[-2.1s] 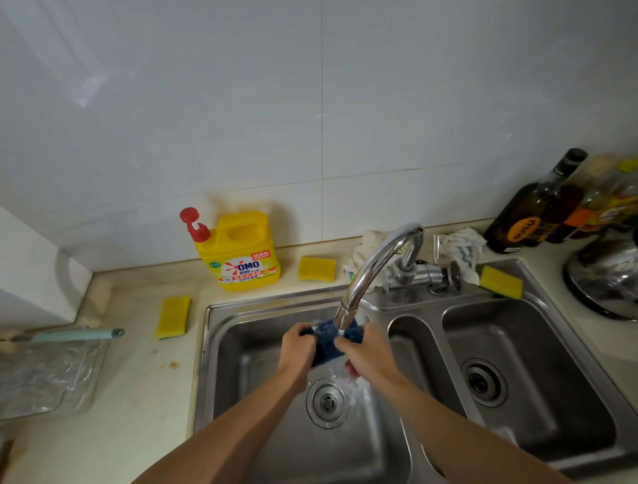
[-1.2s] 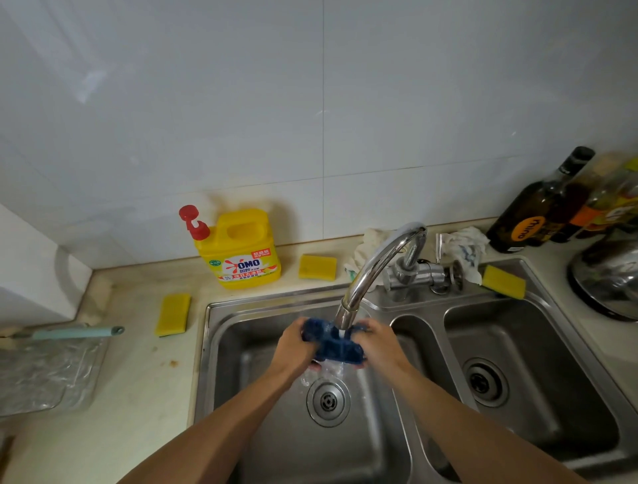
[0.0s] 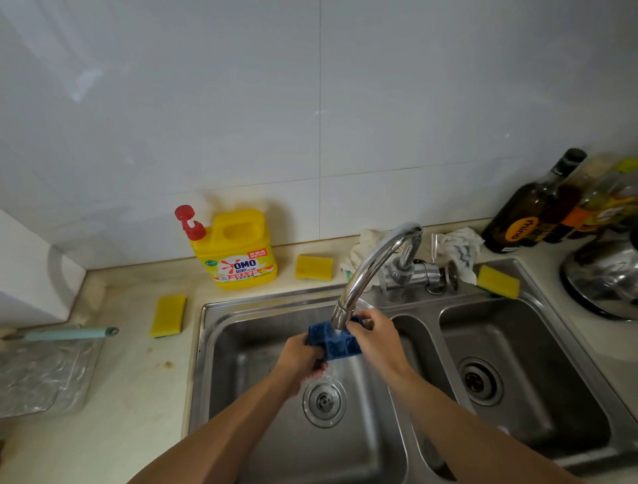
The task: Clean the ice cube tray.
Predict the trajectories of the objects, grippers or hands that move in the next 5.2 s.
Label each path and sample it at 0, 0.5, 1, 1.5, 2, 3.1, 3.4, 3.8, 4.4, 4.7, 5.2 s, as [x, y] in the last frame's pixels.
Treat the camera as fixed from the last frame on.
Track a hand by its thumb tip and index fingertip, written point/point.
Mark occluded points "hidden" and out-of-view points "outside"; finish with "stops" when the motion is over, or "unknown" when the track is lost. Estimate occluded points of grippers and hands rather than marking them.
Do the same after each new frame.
left hand: [319, 356]/[329, 347] [329, 350]/[337, 341] [326, 342]/[335, 346] [315, 331]/[320, 336] [318, 332]/[320, 338] [328, 345]/[333, 336] [323, 350]/[326, 338] [324, 338]/[321, 329] [321, 339]/[324, 323] [317, 337]/[325, 320] [326, 341]/[333, 336]
right hand: [347, 322]/[349, 321] [358, 322]/[360, 312] [344, 349]/[351, 311] [334, 350]/[347, 335] [336, 340]/[342, 337] [355, 343]/[343, 341] [343, 340]/[340, 329] [340, 339]/[336, 332] [333, 347]/[329, 349] [330, 348]/[330, 344] [337, 347]/[338, 334]

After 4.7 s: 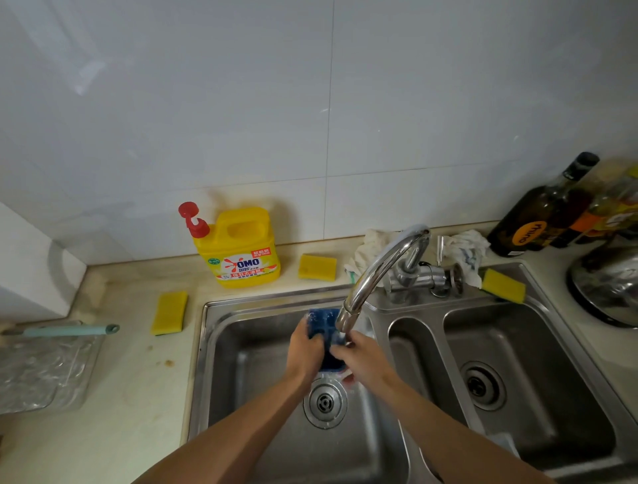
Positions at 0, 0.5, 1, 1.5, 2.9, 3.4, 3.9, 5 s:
blue silicone ice cube tray: [326, 339] [336, 351] [341, 355] [341, 350] [321, 340] [347, 340] [350, 359] [511, 333]
left hand: [320, 339]/[329, 321] [329, 343]/[337, 337] [322, 358]/[339, 340] [326, 338]/[330, 324] [285, 321]/[310, 333] [326, 337]/[338, 341] [328, 354]/[340, 352] [423, 365]/[426, 375]
right hand: [333, 350]/[333, 346] [340, 350]/[342, 336] [364, 341]/[354, 336] [362, 343]/[355, 345] [357, 318]/[340, 332] [381, 322]/[366, 333] [366, 346]/[361, 361] [547, 361]/[555, 345]

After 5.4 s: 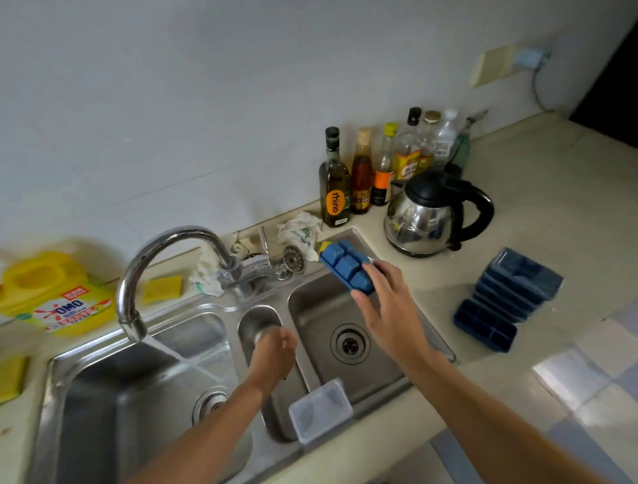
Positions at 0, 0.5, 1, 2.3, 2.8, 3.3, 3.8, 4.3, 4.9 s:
blue silicone ice cube tray: [348, 267] [371, 289] [384, 330] [483, 324] [474, 322] stops
blue silicone ice cube tray: [524, 277] [524, 277] [524, 277] [524, 277] [519, 275] [454, 267] [284, 312] [216, 358] [178, 365]
clear plastic ice tray lid: [526, 271] [526, 271] [526, 271] [526, 271] [521, 270] [455, 262] [285, 308] [217, 354] [182, 356]
left hand: [290, 339]/[296, 343] [320, 324]/[327, 329] [330, 312]/[336, 310] [459, 307]/[458, 303] [453, 307]/[454, 307] [419, 284]/[424, 295] [257, 302]/[289, 300] [193, 347]/[226, 352] [167, 341]/[192, 363]
right hand: [357, 289]/[365, 265] [376, 310]/[380, 288] [386, 330]/[389, 316] [523, 327]/[520, 330] [523, 289]/[534, 259] [452, 280]/[463, 254] [277, 337]/[287, 299] [197, 390]/[215, 354] [167, 369]/[186, 348]

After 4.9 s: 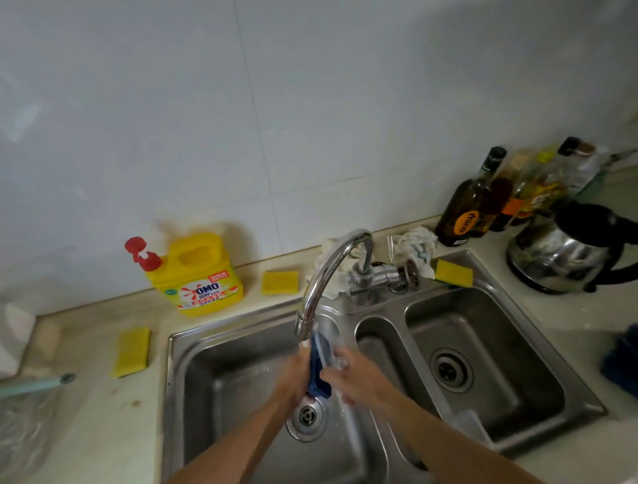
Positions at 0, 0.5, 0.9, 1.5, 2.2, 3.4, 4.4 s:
clear plastic ice tray lid: [328, 359] [332, 355] [328, 353] [330, 356] [313, 375] [432, 380] [466, 451]
left hand: [305, 340]/[325, 366] [310, 336]/[334, 355] [305, 337]/[329, 356] [307, 340]/[337, 357] [298, 341]/[319, 363] [296, 337]/[314, 349] [304, 350]/[309, 354]
right hand: [322, 371]/[327, 351] [322, 372]/[328, 341] [317, 376]/[321, 350] [321, 373]/[330, 356] [296, 359]/[308, 342] [422, 395]/[424, 349] [376, 395]/[377, 361]

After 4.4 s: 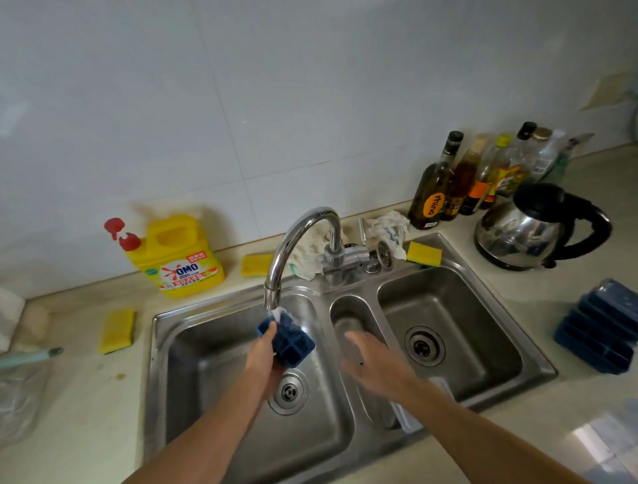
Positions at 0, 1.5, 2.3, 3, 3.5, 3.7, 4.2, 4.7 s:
blue silicone ice cube tray: [287, 339] [278, 322] [286, 321] [288, 327] [281, 320] [274, 316] [263, 323] [271, 323]
left hand: [278, 323]/[284, 327] [256, 322]/[262, 327] [270, 327]/[280, 329] [266, 317]/[267, 320] [257, 316]/[259, 309] [250, 308]/[251, 302] [239, 310]/[240, 312] [245, 315]/[247, 316]
right hand: [342, 359]/[345, 331] [288, 318]/[283, 304] [287, 309]/[290, 295] [304, 331]/[298, 324] [303, 319]/[297, 314] [296, 317]/[290, 313] [286, 325]/[280, 326] [296, 319]/[288, 321]

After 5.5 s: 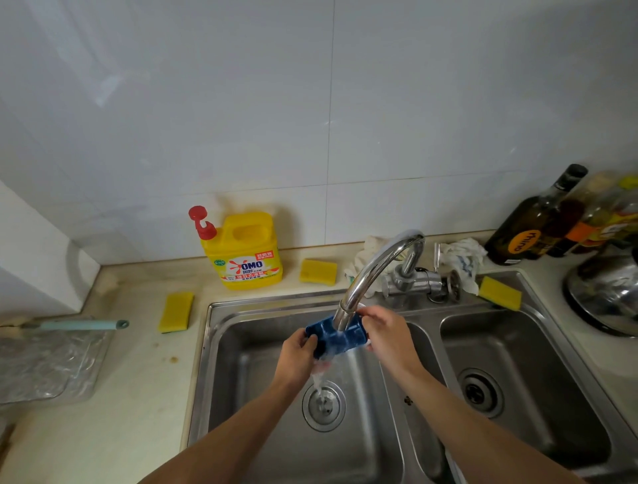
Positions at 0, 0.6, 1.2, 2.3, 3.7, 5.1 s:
blue silicone ice cube tray: [336, 336] [359, 335] [353, 321] [352, 343] [319, 319] [336, 342]
left hand: [313, 338]/[321, 332] [342, 342]/[352, 342] [324, 320]/[335, 307] [330, 346]/[338, 344] [307, 313]/[302, 300] [311, 321]/[313, 320]
right hand: [368, 319]/[352, 313] [385, 318]/[375, 312] [379, 317]/[371, 306] [373, 316]/[366, 317] [343, 322]/[341, 330] [358, 329]/[346, 345]

